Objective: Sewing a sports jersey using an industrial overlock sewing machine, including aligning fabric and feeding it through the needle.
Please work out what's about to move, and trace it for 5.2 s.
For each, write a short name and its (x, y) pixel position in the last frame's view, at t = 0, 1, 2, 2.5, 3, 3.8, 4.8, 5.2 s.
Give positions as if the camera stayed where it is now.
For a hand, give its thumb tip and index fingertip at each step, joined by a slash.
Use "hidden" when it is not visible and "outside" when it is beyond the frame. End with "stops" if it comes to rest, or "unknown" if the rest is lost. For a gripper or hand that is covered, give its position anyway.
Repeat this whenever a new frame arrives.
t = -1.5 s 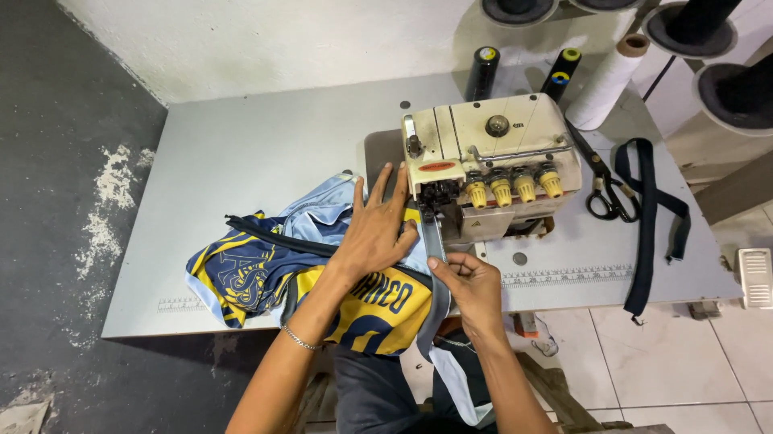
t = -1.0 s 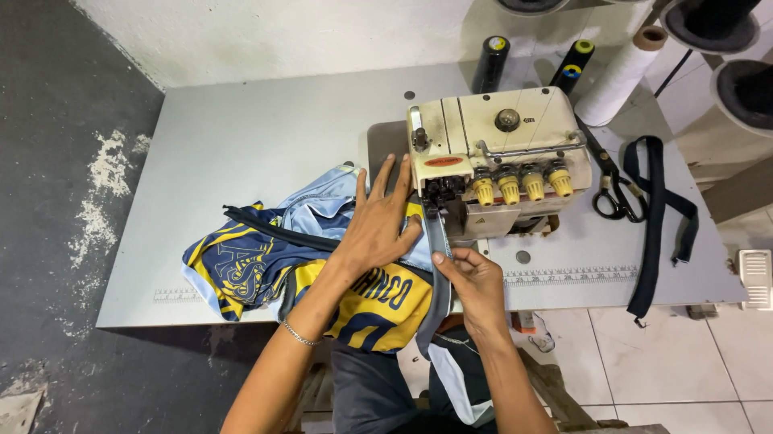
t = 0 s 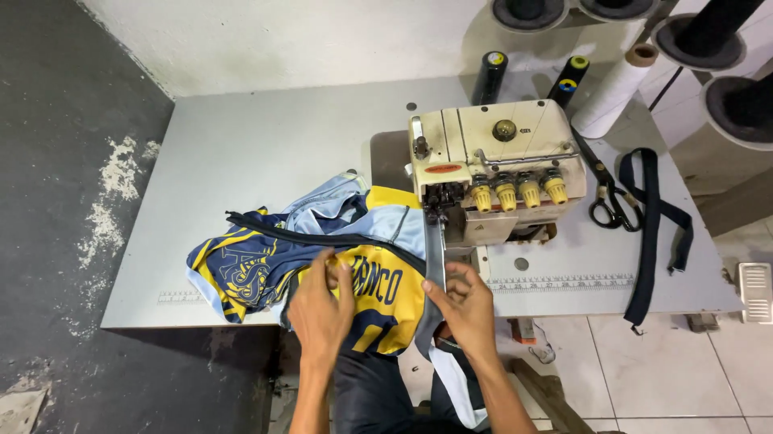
grey-blue fabric binding strip: (431, 311) (419, 331) (439, 326) stops
left hand: (344, 261)/(333, 245) (419, 331)/(428, 345) (444, 369)/(422, 343) (439, 371)/(424, 346) (447, 374)/(422, 345) (452, 375)/(430, 350) (453, 379)/(433, 364) (450, 377)/(431, 364)
right hand: (426, 281)/(443, 270) (439, 377)/(447, 382) (439, 272)/(430, 263) (446, 266)/(437, 262) (457, 257)/(439, 259) (427, 280)/(429, 270) (465, 254)/(438, 266) (465, 255)/(439, 266)

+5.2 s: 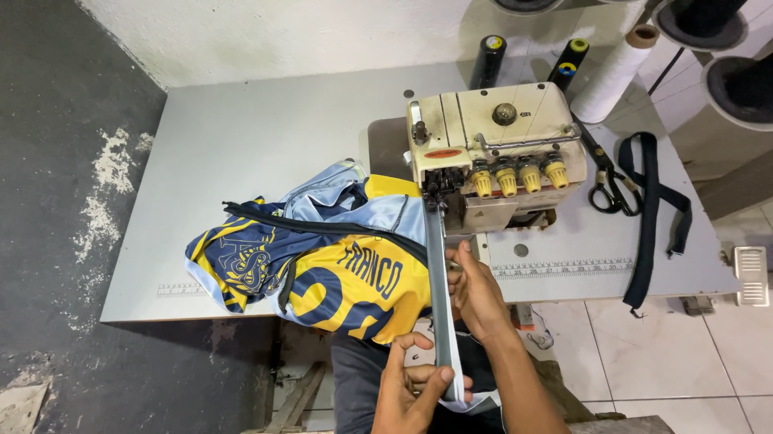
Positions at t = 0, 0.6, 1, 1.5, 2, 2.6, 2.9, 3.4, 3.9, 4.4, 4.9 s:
grey-blue fabric binding strip: (442, 311) (438, 310) (440, 310) (441, 311) (439, 312) (435, 313) (429, 311) (431, 304) (431, 299) (427, 288) (434, 296)
left hand: (450, 365)/(432, 352) (450, 362)/(432, 351) (449, 359)/(433, 346) (449, 359)/(432, 345) (447, 356)/(432, 343) (429, 344)/(414, 315) (423, 259)/(423, 241) (440, 271)/(438, 242) (435, 255)/(435, 229) (424, 257)/(432, 231) (327, 274)/(311, 251)
right hand: (465, 243)/(438, 255) (427, 255)/(425, 256) (425, 262)/(427, 264) (427, 275)/(438, 263) (426, 273)/(438, 258) (430, 274)/(432, 275) (426, 269)/(427, 258) (433, 274)/(435, 266) (429, 251)/(431, 248) (421, 242)/(426, 247) (420, 279)/(425, 270)

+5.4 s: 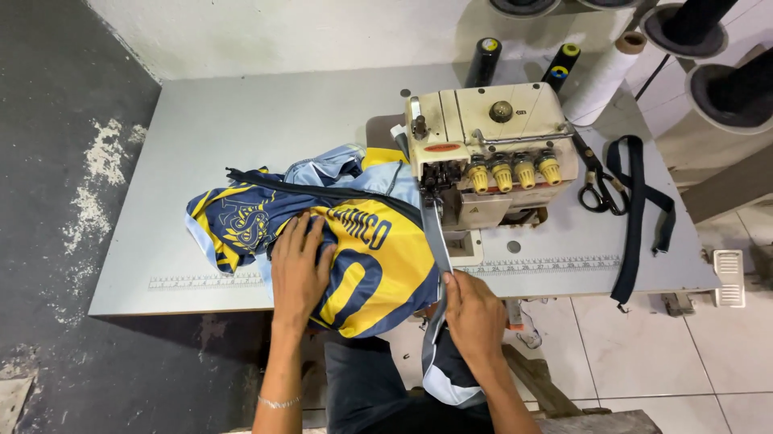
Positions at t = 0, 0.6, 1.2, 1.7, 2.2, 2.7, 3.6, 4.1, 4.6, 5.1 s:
grey-blue fabric binding strip: (443, 282) (421, 280) (423, 279) (428, 280) (432, 279) (430, 280) (429, 278) (430, 276) (431, 272) (432, 269)
left hand: (334, 244)/(323, 217) (421, 286)/(398, 274) (424, 330)/(400, 318) (433, 338)/(408, 330) (440, 342)/(416, 333) (436, 340)/(413, 330) (411, 310)/(399, 305) (435, 264)/(429, 227) (433, 264)/(426, 223) (428, 261)/(423, 219)
right hand: (447, 279)/(448, 280) (417, 353)/(416, 348) (431, 249)/(429, 242) (434, 256)/(431, 237) (433, 258)/(429, 238) (432, 258)/(427, 241) (422, 256)/(423, 246) (427, 267)/(427, 250) (424, 261)/(425, 246) (421, 250)/(425, 235)

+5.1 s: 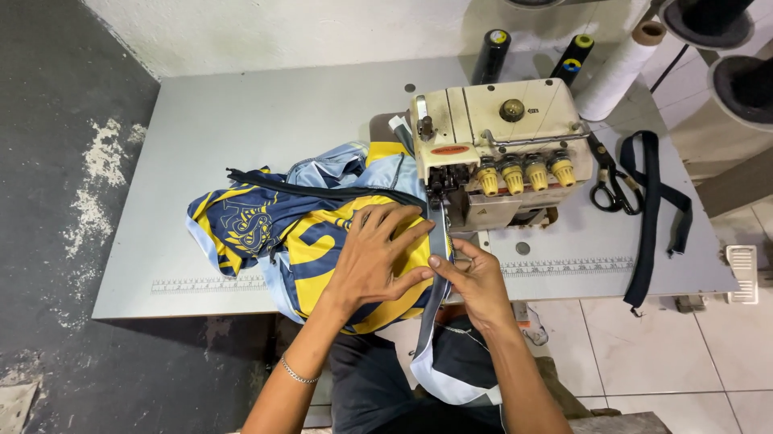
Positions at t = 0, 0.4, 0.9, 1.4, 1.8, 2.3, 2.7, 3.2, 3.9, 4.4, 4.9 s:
grey-blue fabric binding strip: (441, 277) (443, 275) (447, 269) (448, 265) (448, 261) (447, 259) (447, 258) (446, 256) (446, 250) stops
left hand: (438, 272)/(433, 227) (435, 267)/(429, 226) (430, 241)/(430, 211) (415, 187)/(419, 170) (423, 209)/(420, 182) (415, 203)/(419, 182) (423, 209)/(420, 179) (424, 202)/(421, 170) (420, 193)/(420, 163) (418, 184)/(420, 155) (408, 286)/(405, 287)
right hand: (430, 259)/(434, 242) (435, 264)/(436, 250) (437, 253)/(437, 244) (438, 252)/(439, 244) (437, 251)/(439, 244) (439, 251)/(440, 244) (439, 248)/(439, 244) (441, 241)/(439, 244) (433, 247)/(434, 246) (431, 250)/(433, 246) (469, 247)/(447, 252)

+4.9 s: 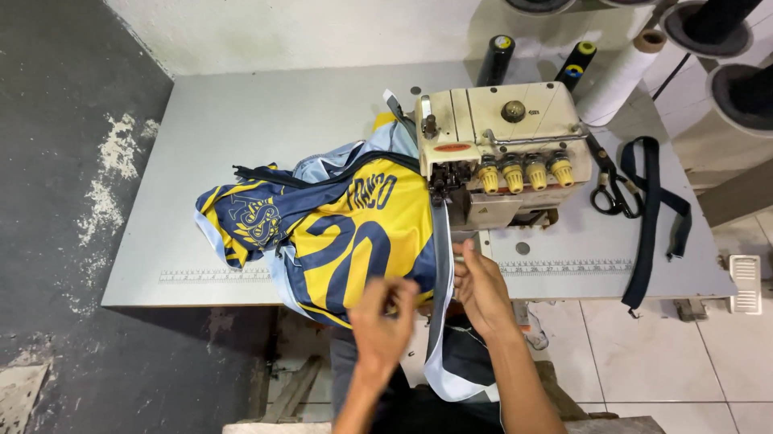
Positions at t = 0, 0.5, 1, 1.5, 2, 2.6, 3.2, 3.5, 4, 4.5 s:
left hand: (406, 278)/(403, 279) (441, 305)/(436, 308) (448, 337)/(441, 328) (465, 350)/(450, 339) (453, 345)/(433, 329) (464, 349)/(433, 333) (454, 341)/(430, 318) (408, 248)/(400, 230) (417, 208)/(418, 192) (413, 178)/(416, 160)
right hand: (467, 243)/(445, 248) (481, 238)/(443, 245) (445, 260)/(441, 247) (446, 262)/(440, 249) (455, 259)/(440, 249) (450, 263)/(438, 251) (436, 282)/(437, 256) (436, 283)/(440, 256) (435, 268)/(438, 243) (444, 252)/(436, 243)

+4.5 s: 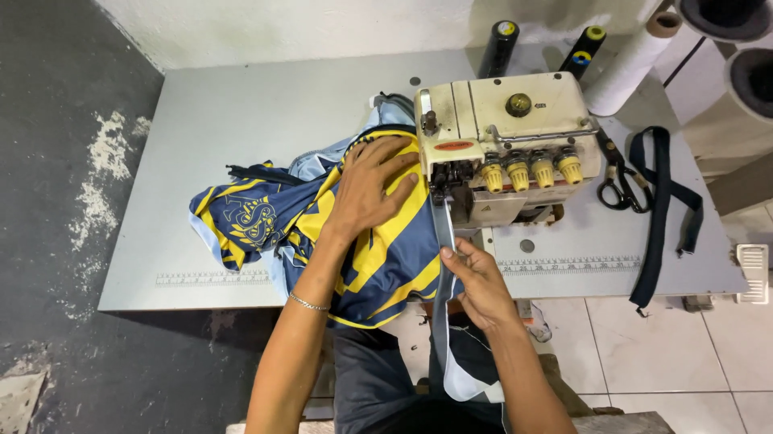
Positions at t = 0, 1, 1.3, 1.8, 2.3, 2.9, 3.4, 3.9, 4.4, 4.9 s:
yellow and navy sports jersey: (338, 210) (343, 189) (343, 187) (343, 187) (344, 187) (345, 187) (342, 189) (342, 184) (340, 178) (341, 177)
grey-blue fabric binding strip: (443, 227) (441, 244) (440, 247) (444, 246) (442, 246) (445, 246) (445, 245) (447, 236) stops
left hand: (413, 175)/(416, 156) (444, 318)/(440, 310) (440, 353)/(452, 360) (459, 366)/(458, 353) (458, 369)/(461, 358) (458, 356)/(456, 351) (401, 267)/(397, 247) (423, 230)/(425, 221) (428, 209)/(428, 203) (428, 227)/(434, 221)
right hand: (445, 250)/(437, 241) (477, 248)/(436, 254) (454, 255)/(440, 252) (447, 279)/(442, 260) (454, 285)/(445, 256) (441, 287)/(441, 259) (436, 285)/(437, 275) (438, 279)/(439, 271) (432, 245)/(435, 243) (439, 260)/(433, 264)

